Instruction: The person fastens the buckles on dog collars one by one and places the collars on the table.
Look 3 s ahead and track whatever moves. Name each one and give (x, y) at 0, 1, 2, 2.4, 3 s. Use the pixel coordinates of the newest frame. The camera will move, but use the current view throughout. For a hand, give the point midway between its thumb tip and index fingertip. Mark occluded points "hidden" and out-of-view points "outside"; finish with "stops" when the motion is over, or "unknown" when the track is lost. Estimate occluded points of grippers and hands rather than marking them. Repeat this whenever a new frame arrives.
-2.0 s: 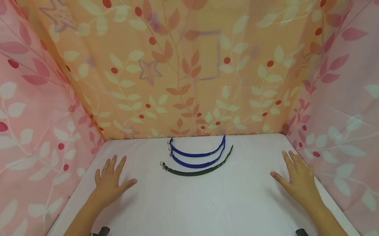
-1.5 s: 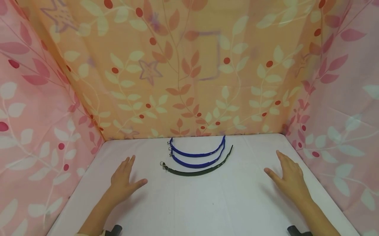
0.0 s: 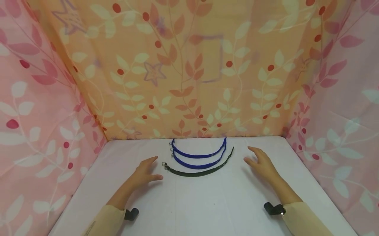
right hand: (246, 153) (235, 149) (232, 151) (237, 155) (242, 159)

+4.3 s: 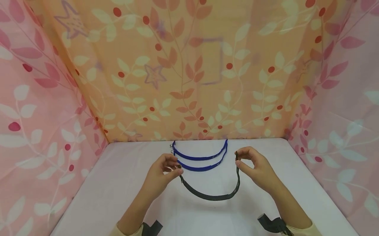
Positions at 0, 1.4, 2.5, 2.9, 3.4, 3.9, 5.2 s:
dark green dog collar: (211, 197) (208, 208) (204, 201) (207, 202) (204, 200) (203, 205) (201, 208)
left hand: (179, 166) (203, 187) (199, 183) (199, 183) (199, 180) (203, 182) (200, 182)
right hand: (236, 159) (204, 190) (204, 186) (203, 187) (204, 187) (213, 173) (214, 179)

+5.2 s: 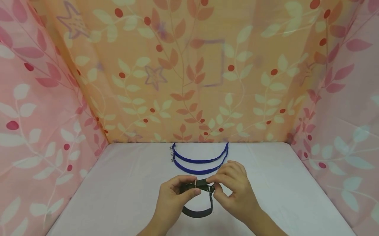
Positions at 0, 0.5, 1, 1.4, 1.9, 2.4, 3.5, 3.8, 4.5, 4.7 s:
dark green dog collar: (198, 214) (199, 211) (203, 207) (204, 204) (207, 203) (206, 205) (207, 206) (206, 205) (204, 206) (202, 203)
right hand: (213, 184) (211, 185) (208, 189) (206, 189) (208, 186) (209, 184) (212, 181) (211, 181) (209, 182) (208, 184)

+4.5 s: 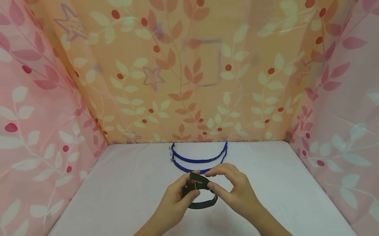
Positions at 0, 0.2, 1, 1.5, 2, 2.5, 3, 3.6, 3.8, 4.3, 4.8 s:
dark green dog collar: (202, 205) (200, 202) (199, 205) (196, 202) (195, 206) (194, 208) (195, 204) (196, 197) (197, 196) (199, 194) (200, 192)
left hand: (200, 184) (198, 183) (199, 188) (197, 186) (197, 188) (198, 189) (195, 186) (190, 183) (189, 181) (187, 180) (184, 179)
right hand: (207, 181) (206, 183) (203, 187) (204, 186) (206, 188) (206, 190) (204, 187) (207, 189) (208, 187) (211, 185) (213, 184)

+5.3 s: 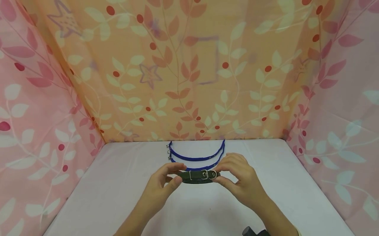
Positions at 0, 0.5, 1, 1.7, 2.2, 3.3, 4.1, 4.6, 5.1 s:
dark green dog collar: (198, 178) (198, 179) (200, 182) (197, 174) (185, 176) (156, 179) (150, 178) (148, 179) (147, 180)
left hand: (183, 173) (184, 172) (184, 177) (182, 172) (171, 174) (143, 179) (139, 178) (136, 179) (136, 181)
right hand: (213, 177) (212, 189) (212, 182) (211, 172) (198, 174) (167, 176) (159, 176) (156, 177) (155, 180)

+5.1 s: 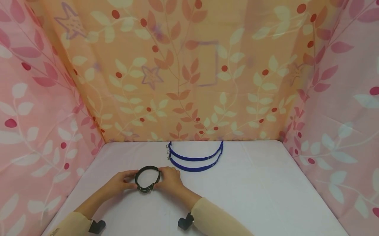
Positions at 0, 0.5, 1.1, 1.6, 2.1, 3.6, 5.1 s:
left hand: (137, 180) (136, 181) (136, 183) (133, 182) (137, 179) (168, 168) (169, 153)
right hand: (155, 179) (155, 180) (155, 180) (157, 181) (161, 181) (192, 169) (221, 151)

